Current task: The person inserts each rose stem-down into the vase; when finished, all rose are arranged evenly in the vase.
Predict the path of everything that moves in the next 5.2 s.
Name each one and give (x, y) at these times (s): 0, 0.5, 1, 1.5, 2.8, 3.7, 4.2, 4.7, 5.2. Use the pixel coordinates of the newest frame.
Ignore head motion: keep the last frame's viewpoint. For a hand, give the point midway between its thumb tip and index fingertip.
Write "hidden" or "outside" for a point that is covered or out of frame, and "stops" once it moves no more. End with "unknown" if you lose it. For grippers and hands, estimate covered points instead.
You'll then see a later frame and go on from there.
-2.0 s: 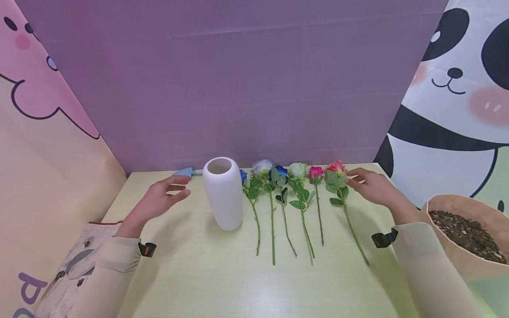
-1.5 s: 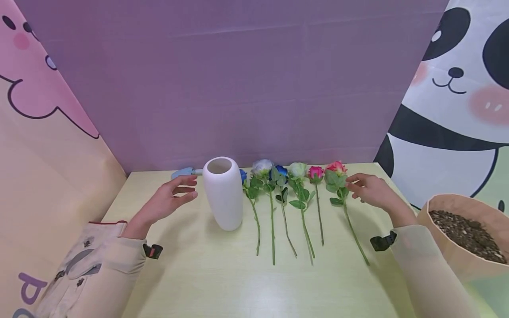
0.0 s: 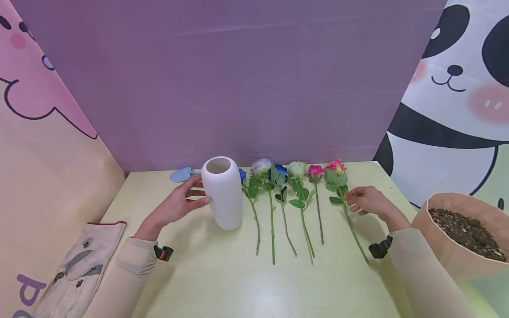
coral-pink rose with leafy stem: (341, 192) (341, 192) (341, 192) (341, 191) (341, 184) (342, 168) (342, 163) (341, 158) (340, 154)
right hand: (351, 197) (352, 202) (352, 206) (350, 208) (348, 197) (345, 182) (341, 177) (337, 171) (333, 166)

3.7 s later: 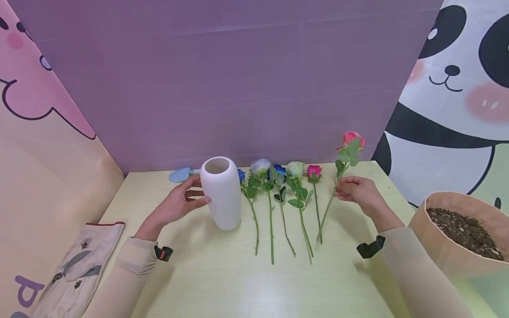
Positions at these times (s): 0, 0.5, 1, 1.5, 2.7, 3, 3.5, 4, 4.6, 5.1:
coral-pink rose with leafy stem: (340, 168) (340, 163) (339, 157) (338, 154) (326, 141) (325, 138) (320, 134) (315, 131) (301, 129) (286, 126)
right hand: (343, 182) (339, 176) (335, 170) (331, 166) (316, 151) (315, 147) (308, 143) (300, 142) (289, 141) (277, 142)

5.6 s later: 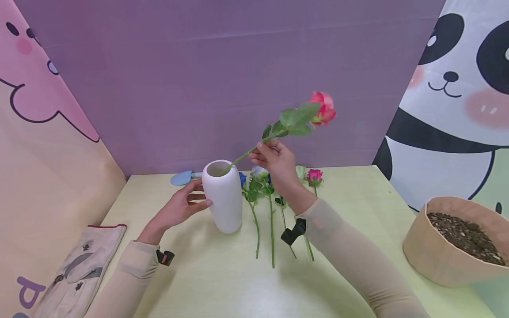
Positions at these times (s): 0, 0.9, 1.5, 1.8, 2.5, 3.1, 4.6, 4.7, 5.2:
coral-pink rose with leafy stem: (277, 132) (258, 131) (250, 128) (242, 129) (231, 135) (229, 136) (217, 163) stops
right hand: (268, 145) (258, 147) (251, 148) (246, 151) (238, 160) (238, 158) (265, 160) (267, 160) (281, 163)

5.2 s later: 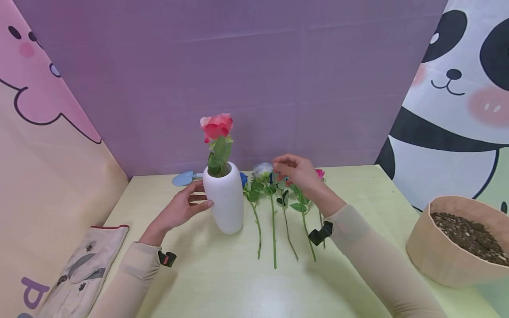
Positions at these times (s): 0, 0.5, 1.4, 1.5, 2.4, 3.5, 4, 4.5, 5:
magenta rose with bare stem: (321, 175) (321, 175) (321, 175) (321, 175) (321, 175) (318, 200) (321, 200) (325, 193) (324, 181)
right hand: (282, 163) (298, 166) (321, 177) (323, 179) (327, 194) (324, 200) (328, 200) (333, 191) (332, 178)

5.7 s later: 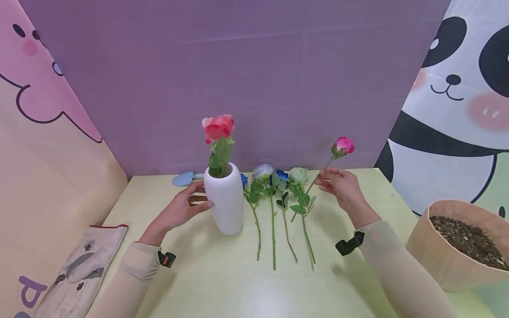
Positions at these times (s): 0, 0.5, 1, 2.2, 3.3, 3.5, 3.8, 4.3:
magenta rose with bare stem: (321, 172) (317, 166) (314, 160) (301, 148) (271, 148) (266, 149) (260, 148) (250, 151)
right hand: (329, 171) (325, 166) (320, 162) (304, 149) (274, 151) (270, 151) (264, 152) (255, 155)

